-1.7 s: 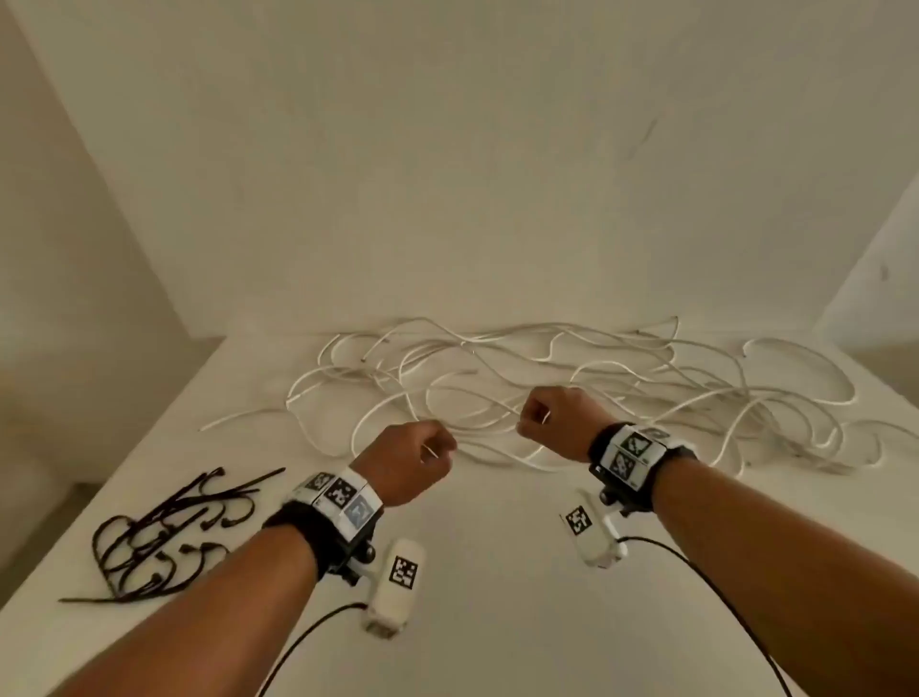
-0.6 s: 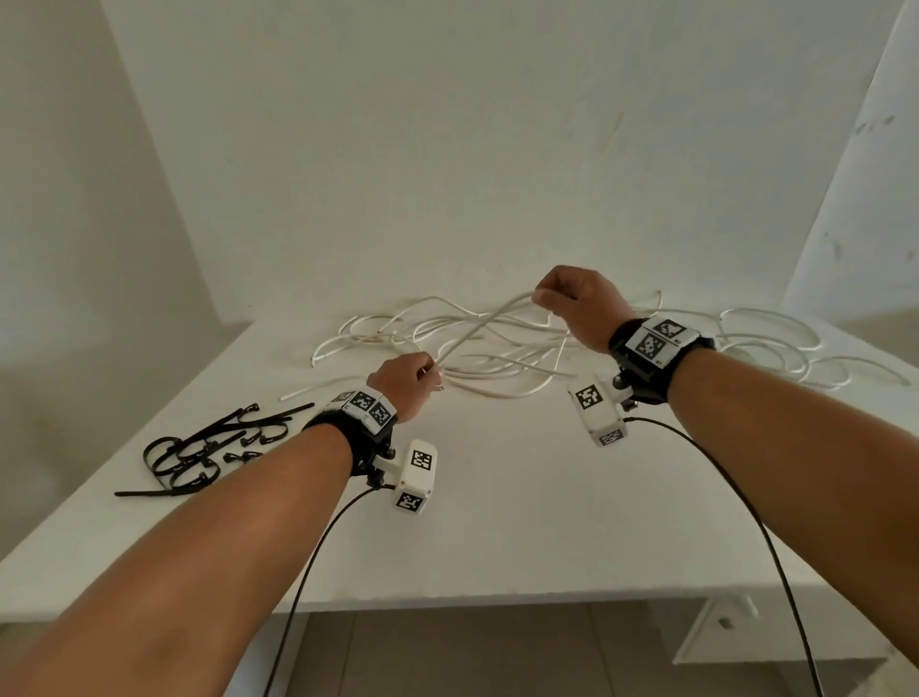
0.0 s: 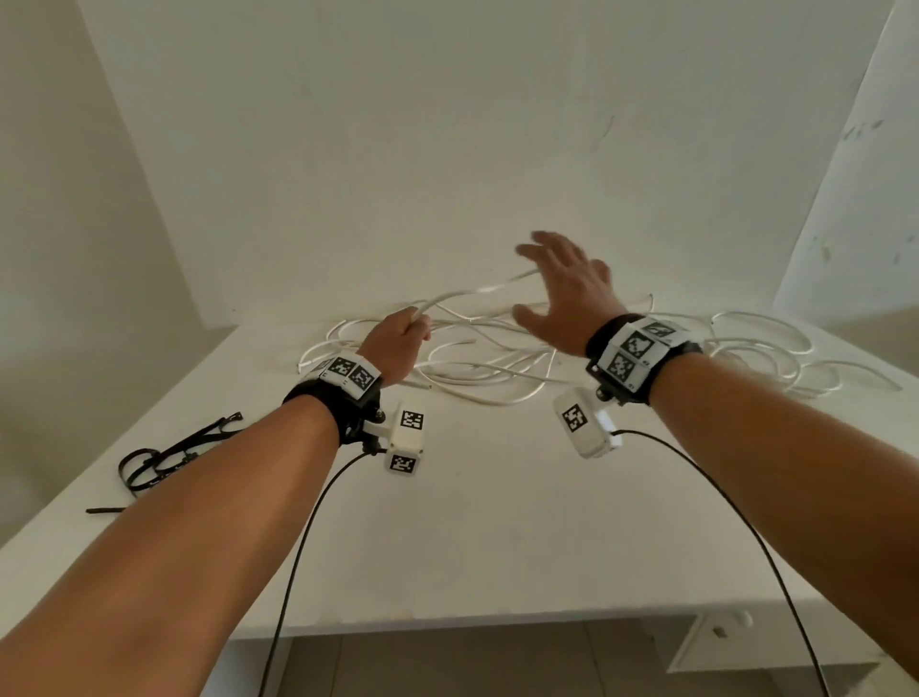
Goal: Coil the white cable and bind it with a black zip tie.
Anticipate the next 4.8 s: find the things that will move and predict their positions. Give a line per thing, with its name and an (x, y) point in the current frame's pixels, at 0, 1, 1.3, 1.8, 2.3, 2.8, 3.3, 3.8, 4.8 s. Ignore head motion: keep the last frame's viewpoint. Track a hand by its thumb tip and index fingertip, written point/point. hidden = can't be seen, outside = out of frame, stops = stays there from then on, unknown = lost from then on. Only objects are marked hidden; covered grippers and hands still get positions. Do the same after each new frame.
white cable: (474, 290) (479, 283) (483, 271) (456, 339) (429, 348) (456, 329) (462, 280) (454, 335) (476, 338)
left hand: (423, 318)/(424, 340) (432, 354)/(451, 356) (451, 318)/(442, 345) (449, 282)/(459, 291) (414, 293)/(414, 316) (453, 309)/(451, 348) (438, 280)/(448, 309) (456, 292)/(471, 302) (466, 321)/(451, 359)
right hand: (514, 307)/(521, 250) (507, 260)/(507, 264) (515, 260)/(515, 270) (460, 354)/(465, 382) (463, 375)/(453, 377) (469, 310)/(464, 317) (493, 294)/(479, 307) (449, 370)/(464, 401) (486, 323)/(492, 324)

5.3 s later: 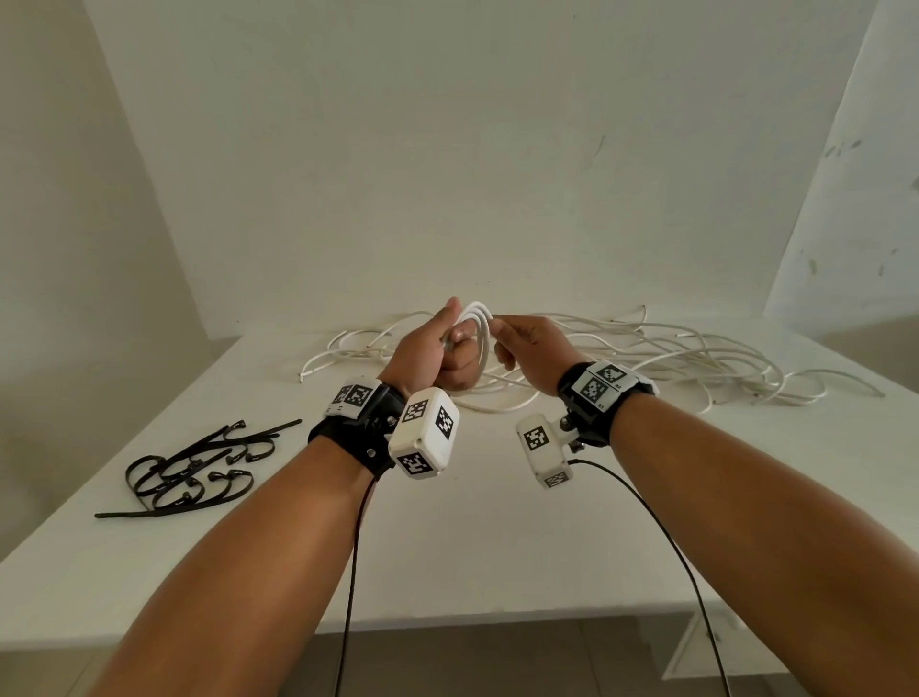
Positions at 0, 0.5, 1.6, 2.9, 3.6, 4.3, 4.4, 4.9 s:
white cable: (478, 328) (469, 334) (491, 370) (460, 335) (494, 388) (497, 363) (503, 359) (471, 340)
left hand: (456, 299)/(457, 342) (452, 259)/(459, 287) (495, 345)/(484, 388) (480, 334)/(476, 349) (488, 348)/(467, 376) (475, 308)/(479, 351) (477, 304)/(486, 340) (463, 279)/(493, 293)
right hand: (490, 318)/(496, 355) (488, 383)/(470, 387) (489, 357)/(502, 347) (461, 402)/(464, 411) (492, 348)/(481, 363) (499, 310)/(502, 352) (507, 307)/(508, 344) (492, 361)/(482, 389)

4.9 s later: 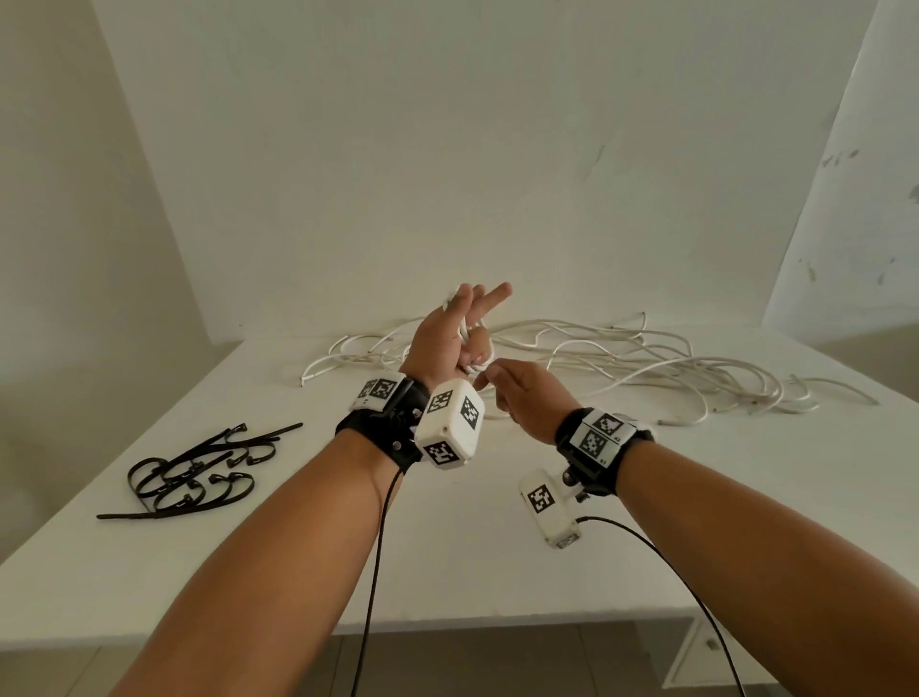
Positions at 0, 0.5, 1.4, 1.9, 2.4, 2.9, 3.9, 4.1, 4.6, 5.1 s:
white cable: (471, 345) (460, 342) (480, 380) (491, 348) (472, 352) (399, 375) (184, 422) (183, 418) (219, 401) (338, 394)
black zip tie: hidden hidden hidden hidden hidden hidden (260, 439) (262, 440) (318, 414) (400, 394)
left hand: (463, 285)/(493, 299) (484, 332)/(474, 368) (492, 350)/(447, 368) (460, 304)/(450, 345) (484, 342)/(483, 359) (384, 316)/(402, 341) (154, 374)/(163, 410) (153, 369)/(165, 404) (194, 350)/(202, 386) (332, 342)/(331, 376)
right hand: (491, 366)/(481, 393) (470, 401)/(474, 409) (506, 340)/(510, 337) (519, 340)/(483, 349) (487, 324)/(485, 346) (398, 358)/(399, 354) (287, 423)/(278, 422) (293, 431)/(292, 429) (320, 371)/(324, 386) (410, 362)/(411, 356)

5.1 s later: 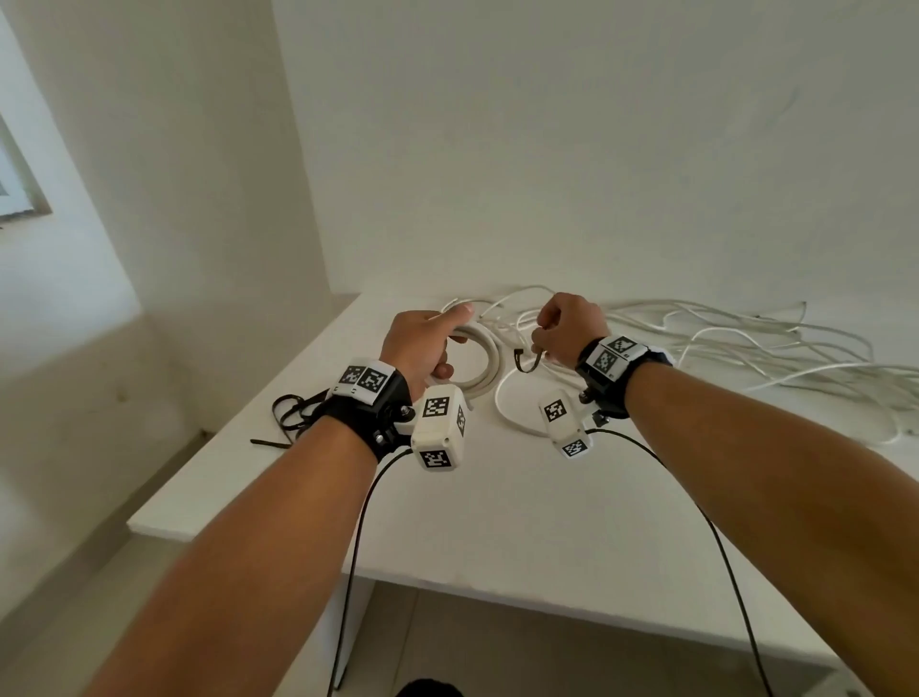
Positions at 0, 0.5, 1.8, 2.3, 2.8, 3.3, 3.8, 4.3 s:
white cable: (472, 358) (522, 385) (548, 436) (552, 411) (552, 398) (581, 398) (608, 388) (613, 394)
black zip tie: (527, 365) (526, 377) (562, 382) (533, 337) (527, 338) (569, 349) (611, 337) (611, 346)
left hand: (473, 304)/(466, 339) (526, 324)/(518, 355) (557, 389)/(557, 407) (533, 361)/(529, 358) (524, 331)/(528, 348) (559, 347)/(561, 364) (595, 326)/(601, 348) (596, 340)/(599, 360)
right hand: (539, 333)/(542, 327) (533, 370)/(522, 376) (555, 374)/(554, 369) (533, 398)/(529, 371) (534, 357)/(540, 357) (572, 332)/(580, 331) (625, 311)/(638, 306) (618, 339)/(618, 327)

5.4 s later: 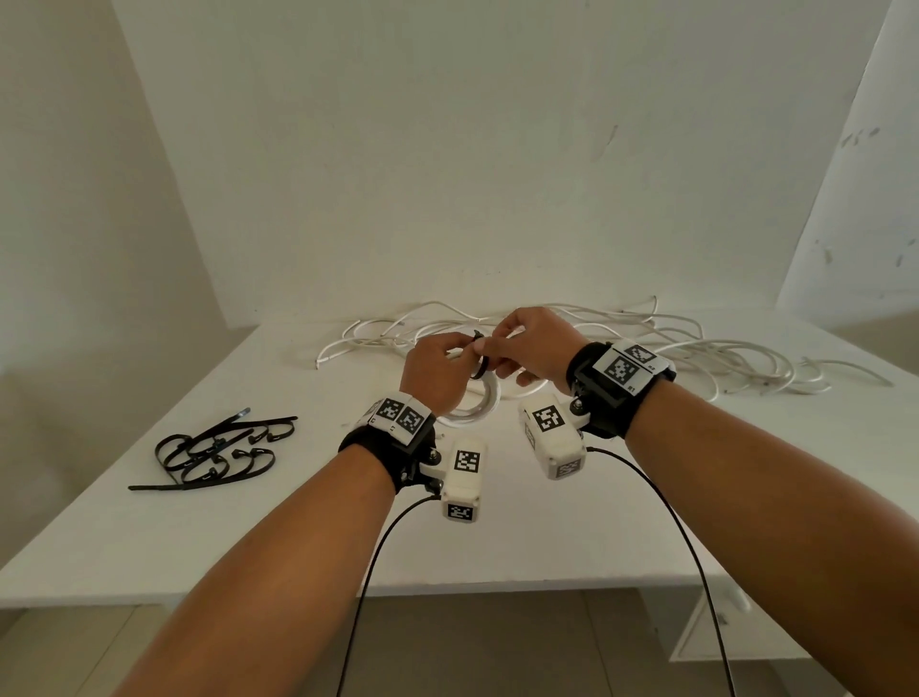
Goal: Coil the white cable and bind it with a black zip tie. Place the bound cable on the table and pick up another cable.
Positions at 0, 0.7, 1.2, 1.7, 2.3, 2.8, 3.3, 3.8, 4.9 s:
white cable: (474, 395) (493, 400) (490, 404) (480, 404) (427, 405) (312, 357) (267, 330) (288, 309) (283, 340)
black zip tie: (480, 356) (492, 357) (493, 345) (484, 340) (441, 340) (330, 332) (283, 312) (298, 313) hidden
left hand: (477, 341)/(485, 350) (487, 347)/(504, 354) (489, 345)/(507, 358) (484, 340)/(496, 359) (446, 336)/(456, 360) (317, 321)/(335, 337) (296, 333)/(294, 338) (300, 336)/(291, 338) (327, 321)/(332, 325)
right hand: (475, 343)/(495, 340) (490, 323)/(495, 337) (491, 310)/(493, 321) (480, 318)/(483, 339) (444, 315)/(447, 338) (411, 398)/(418, 405) (364, 404)/(423, 378) (367, 419)/(424, 378) (388, 396)/(428, 381)

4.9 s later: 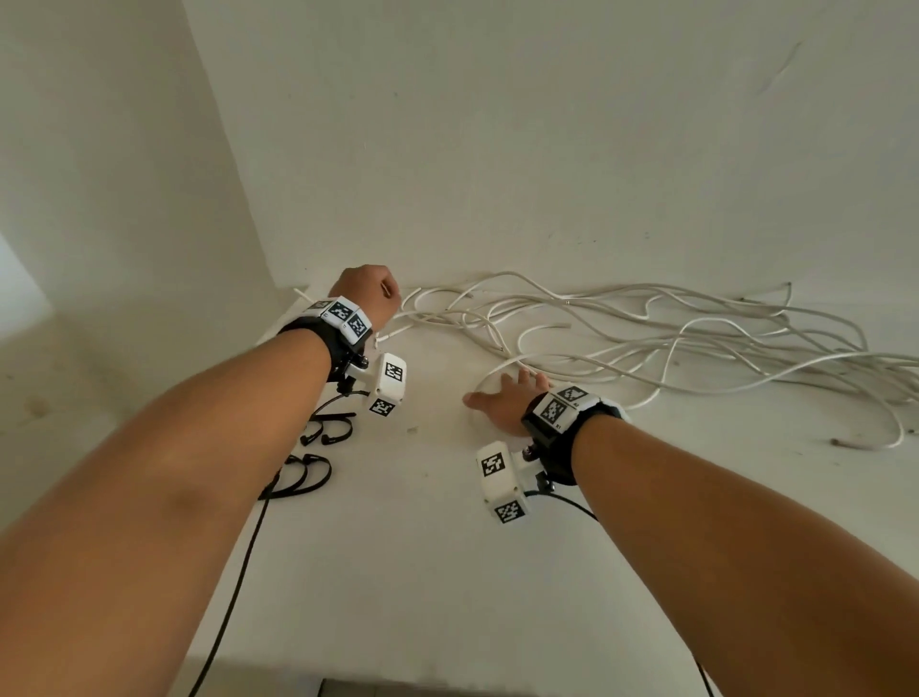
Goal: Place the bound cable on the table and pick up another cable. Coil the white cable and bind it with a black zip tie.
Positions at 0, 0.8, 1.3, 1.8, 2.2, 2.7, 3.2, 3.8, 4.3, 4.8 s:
white cable: (514, 359) (542, 367) (591, 278) (639, 304) (597, 360) (598, 386) (625, 352) (608, 335) (577, 390) (611, 388)
left hand: (393, 296)/(398, 301) (477, 422)/(468, 432) (507, 338)/(529, 346) (650, 309)/(653, 363) (632, 268)/(662, 308) (608, 320)/(600, 360) (633, 337)/(622, 389) (627, 272)/(653, 309) (585, 305)/(589, 337) (630, 356)/(626, 412)
right hand: (464, 397)/(507, 377) (588, 479)/(665, 434) (631, 335)/(671, 274) (642, 300)/(628, 328) (605, 374)/(594, 402) (623, 395)/(606, 407) (653, 341)/(657, 344) (610, 357)/(625, 403) (591, 420)/(586, 428) (631, 380)/(644, 376)

